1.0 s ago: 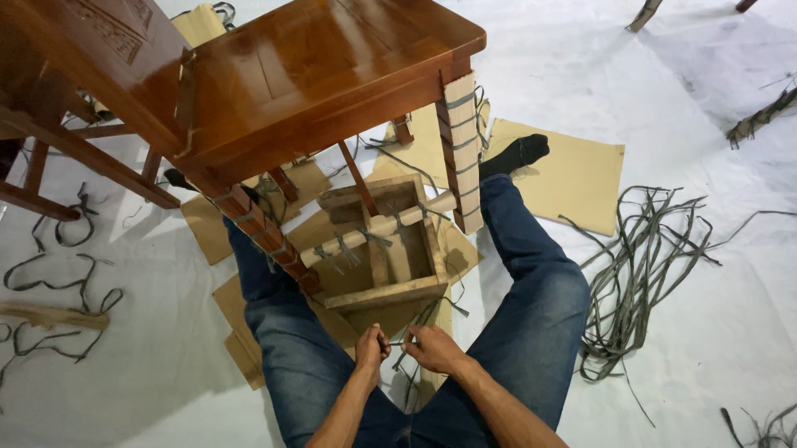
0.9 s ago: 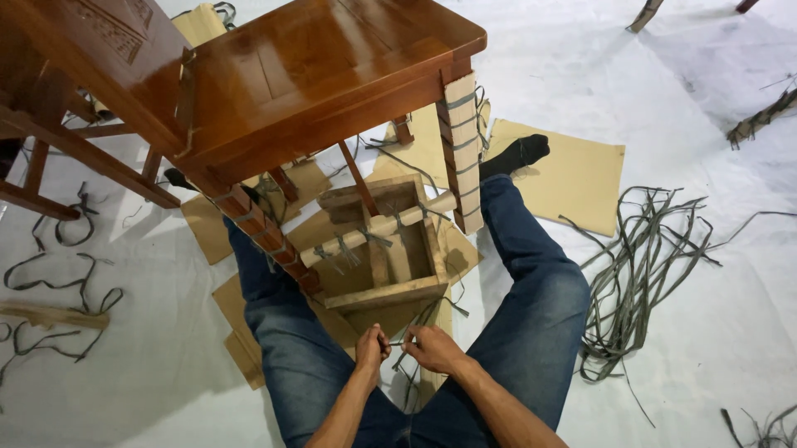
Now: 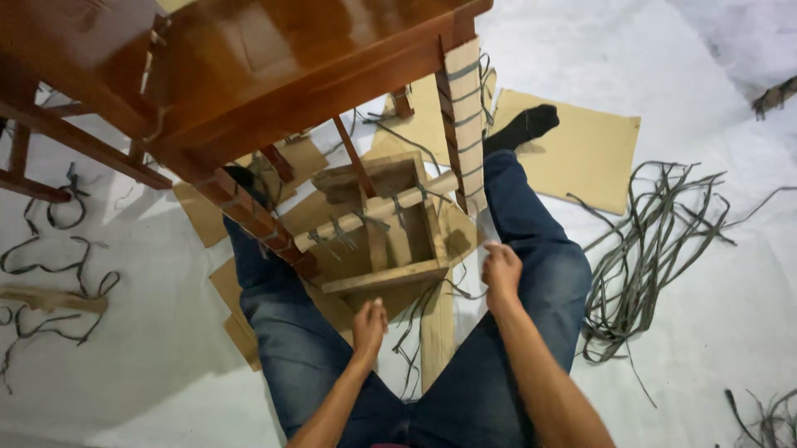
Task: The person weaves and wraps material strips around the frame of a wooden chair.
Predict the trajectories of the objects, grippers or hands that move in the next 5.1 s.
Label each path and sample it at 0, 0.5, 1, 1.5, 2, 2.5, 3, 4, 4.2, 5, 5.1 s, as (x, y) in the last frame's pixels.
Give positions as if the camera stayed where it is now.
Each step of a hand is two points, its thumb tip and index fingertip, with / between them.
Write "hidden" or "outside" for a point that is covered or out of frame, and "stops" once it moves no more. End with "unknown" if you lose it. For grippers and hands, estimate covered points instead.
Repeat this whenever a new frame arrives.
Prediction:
short dark grey tie strip: (476, 246) (428, 205) (429, 209) (436, 199) (432, 189) (442, 207) (435, 209) (434, 217) (435, 218) (433, 213) (435, 211)
left hand: (376, 301)/(382, 314) (414, 181)/(409, 188) (435, 189)/(422, 197) (431, 197)/(431, 196) (428, 208)/(431, 202) (440, 184)/(430, 188) (437, 184)/(433, 191) (436, 190)/(424, 195) (440, 195)/(428, 198) (429, 187)/(422, 192) (434, 192)/(425, 194)
right hand: (494, 243)/(486, 245) (444, 215)/(440, 217) (436, 218)/(432, 219) (448, 208)/(443, 217) (439, 168)/(437, 178) (455, 217)/(446, 225) (433, 221)/(432, 211) (440, 233)/(432, 237) (438, 231)/(428, 234) (437, 233)/(433, 244) (446, 227)/(444, 235)

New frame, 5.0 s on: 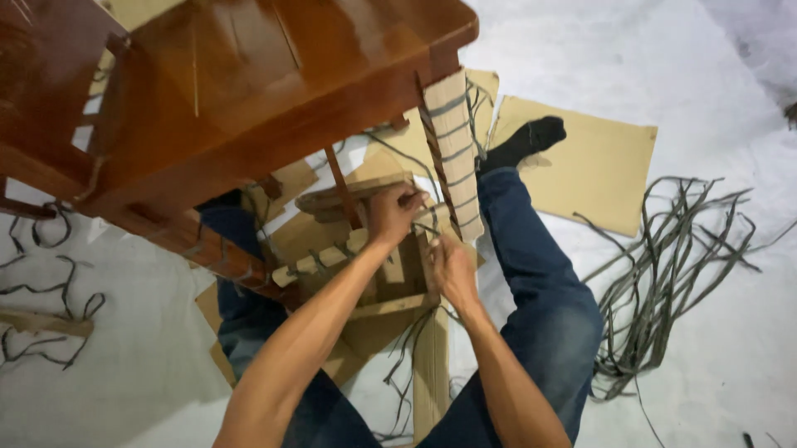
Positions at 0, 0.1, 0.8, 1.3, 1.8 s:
left hand: (426, 195)/(419, 198) (431, 200)/(422, 201) (447, 227)/(439, 224) (443, 224)/(446, 217) (434, 217)/(432, 212)
right hand: (435, 242)/(431, 253) (444, 238)/(442, 246) (452, 217)/(455, 222) (448, 232)/(449, 229) (447, 229)/(450, 231)

